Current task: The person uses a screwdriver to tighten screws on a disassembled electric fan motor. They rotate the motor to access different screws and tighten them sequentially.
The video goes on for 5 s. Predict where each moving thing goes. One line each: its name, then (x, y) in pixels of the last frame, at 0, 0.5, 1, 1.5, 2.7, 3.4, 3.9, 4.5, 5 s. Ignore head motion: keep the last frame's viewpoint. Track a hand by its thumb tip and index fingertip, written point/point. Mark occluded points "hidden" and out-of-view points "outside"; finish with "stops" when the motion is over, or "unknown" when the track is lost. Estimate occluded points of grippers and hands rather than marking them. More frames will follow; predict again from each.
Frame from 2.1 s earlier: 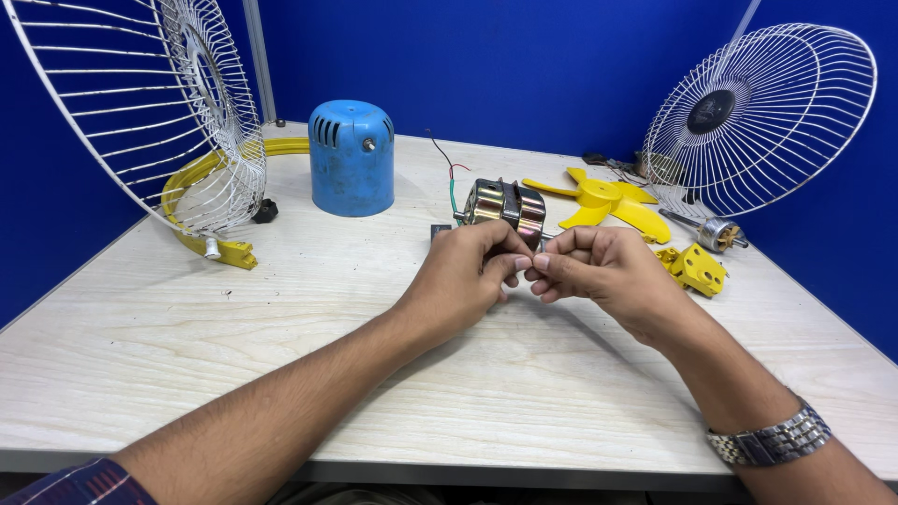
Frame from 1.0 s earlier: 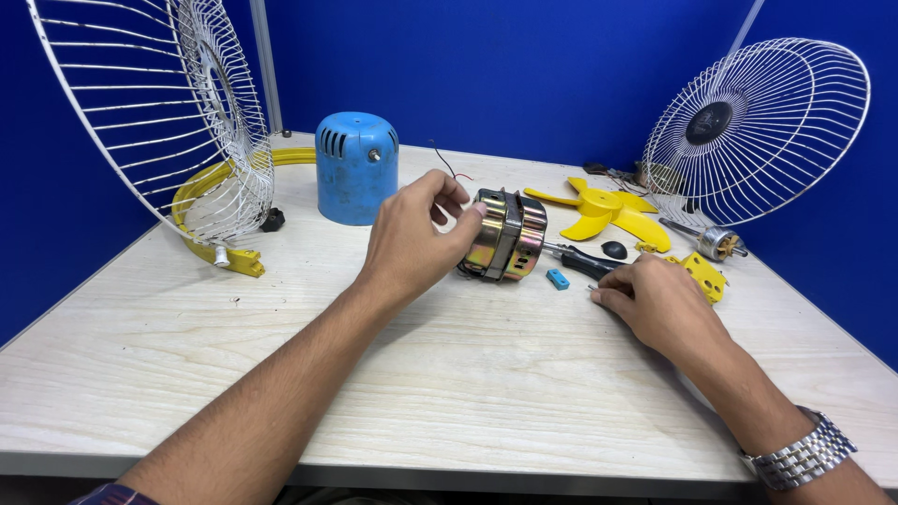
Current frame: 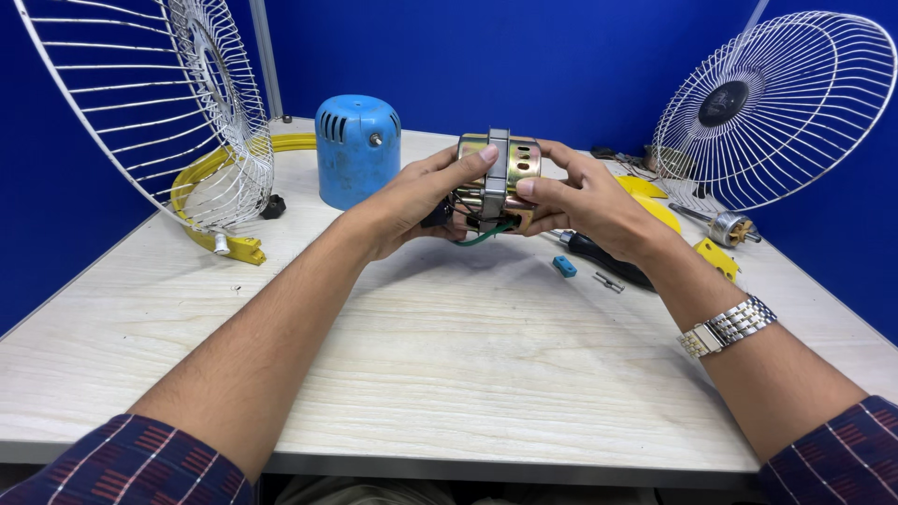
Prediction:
metal fan motor: (497, 182) (494, 180) (489, 209) (486, 223) stops
black-handled screwdriver: (579, 244) (579, 244) (579, 244) (579, 244) (579, 244) (640, 208) (622, 249) (617, 258) (614, 255)
left hand: (488, 156)/(479, 170) (481, 232)/(444, 118) (480, 262)/(458, 182) (481, 272)/(461, 187) (479, 214)/(476, 203) (472, 203)/(472, 192) (467, 205)/(472, 195) stops
right hand: (521, 186)/(519, 148) (534, 161)/(512, 183) (518, 190)/(509, 218) (516, 194)/(514, 218) (610, 222)/(615, 221) (665, 213)/(651, 216) (645, 258)/(633, 253) (643, 250)/(623, 263) (633, 251)/(614, 260)

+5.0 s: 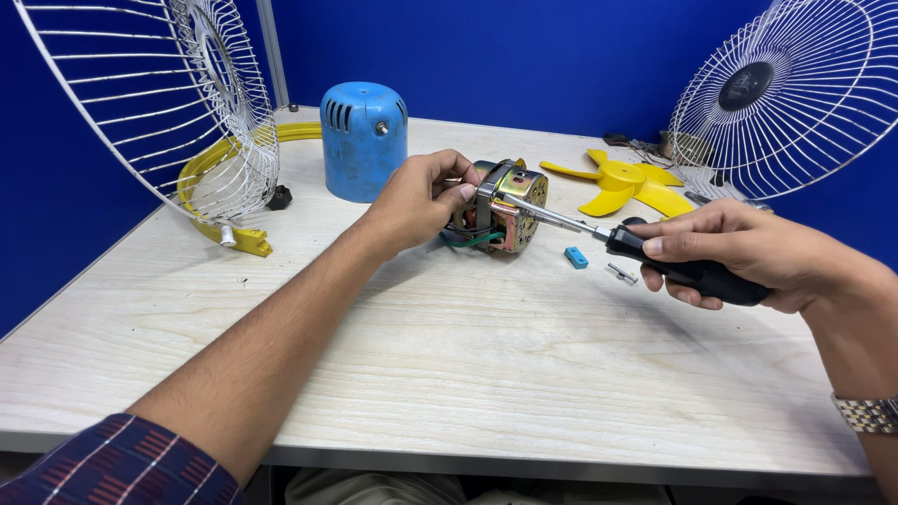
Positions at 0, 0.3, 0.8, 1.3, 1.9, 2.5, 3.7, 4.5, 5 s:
left hand: (471, 191)/(477, 185) (473, 192)/(478, 187) (475, 188)/(482, 183) (479, 189)/(486, 184) stops
right hand: (649, 239)/(628, 248) (640, 255)/(642, 257) (652, 268)/(661, 230) (671, 275)/(671, 253) (666, 292)/(664, 267) (685, 280)/(672, 262) (699, 258)/(713, 236) (694, 274)/(740, 227) (713, 259)/(736, 221)

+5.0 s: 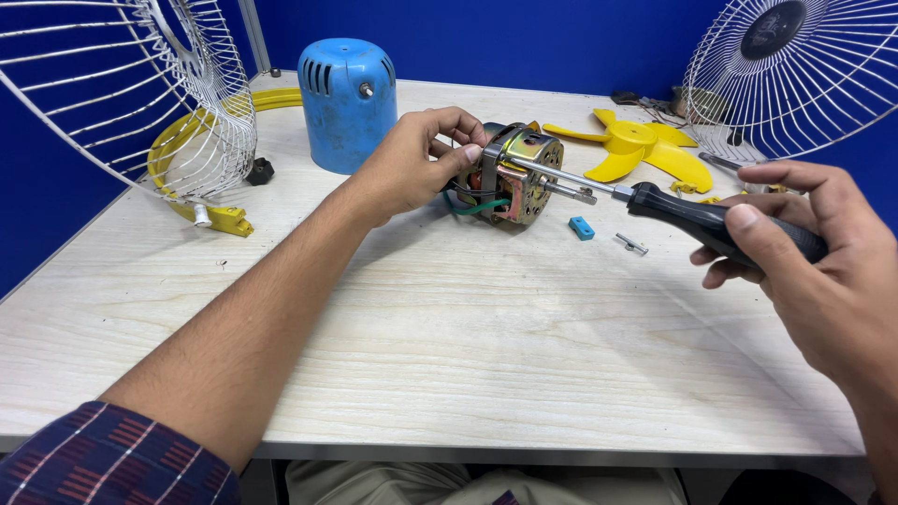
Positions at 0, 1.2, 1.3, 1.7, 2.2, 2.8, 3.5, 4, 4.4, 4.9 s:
right hand: (730, 221)/(756, 178) (725, 233)/(805, 159) (745, 220)/(792, 174) (729, 242)/(797, 173) (721, 249)/(790, 176) (723, 241)/(795, 160) (737, 222)/(808, 151) (770, 200)/(809, 159) (747, 225)/(815, 169) (733, 237)/(793, 174)

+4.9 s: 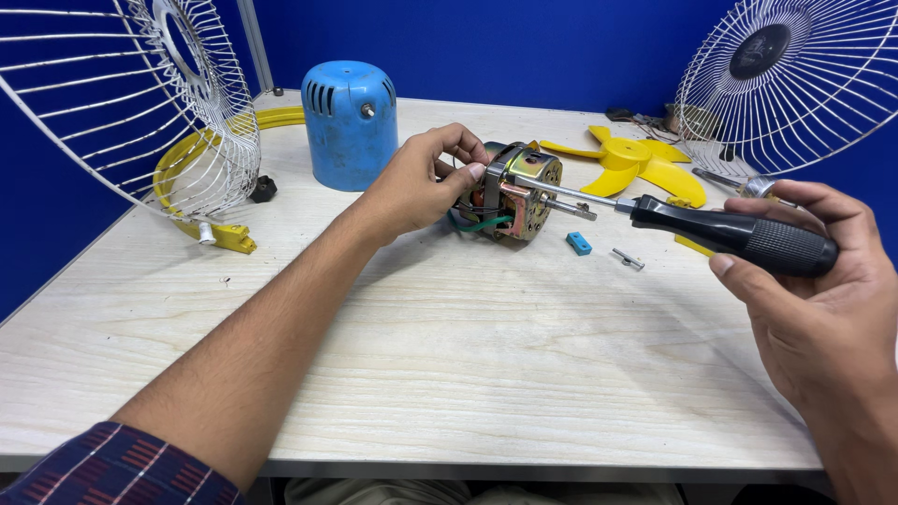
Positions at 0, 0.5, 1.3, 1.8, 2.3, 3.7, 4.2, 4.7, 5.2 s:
right hand: (726, 253)/(781, 193) (728, 256)/(784, 192) (741, 239)/(749, 223) (739, 240)/(748, 223) (733, 244)/(750, 219) (749, 207)/(759, 210) (729, 234)/(759, 203) (758, 217)/(792, 187) (716, 264)/(765, 192)

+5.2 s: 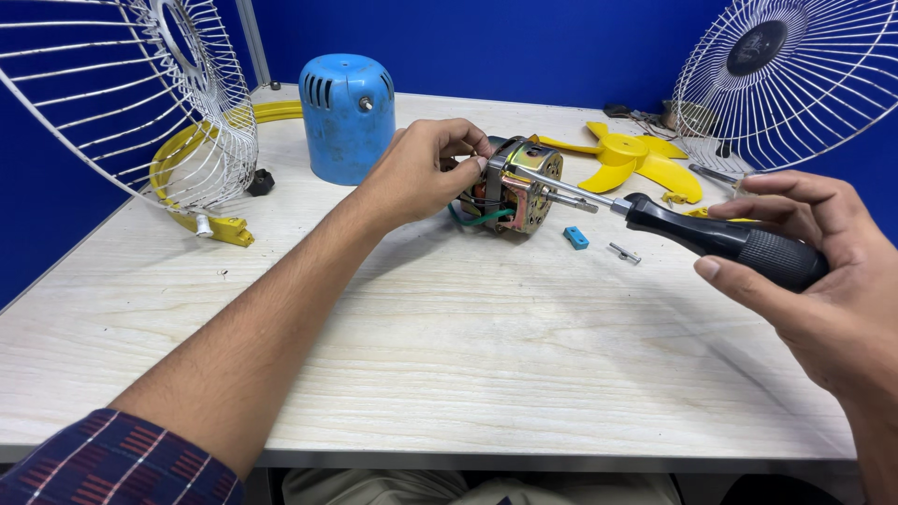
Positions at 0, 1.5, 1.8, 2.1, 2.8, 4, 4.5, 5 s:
right hand: (713, 258)/(763, 187) (736, 224)/(759, 201) (725, 240)/(773, 194) (715, 259)/(757, 222) (718, 274)/(774, 198) (731, 250)/(836, 150) (739, 241)/(843, 156) (727, 267)/(803, 198)

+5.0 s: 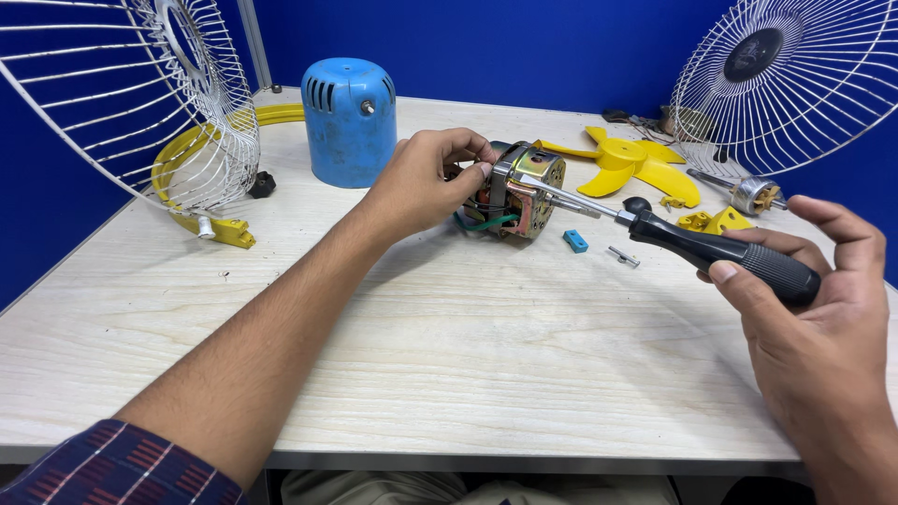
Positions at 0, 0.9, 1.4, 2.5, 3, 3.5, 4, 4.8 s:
right hand: (722, 272)/(797, 205) (721, 272)/(835, 167) (725, 264)/(828, 173) (726, 262)/(801, 196) (730, 255)/(795, 191) (729, 261)/(831, 176) (745, 240)/(823, 166) (747, 244)/(815, 185)

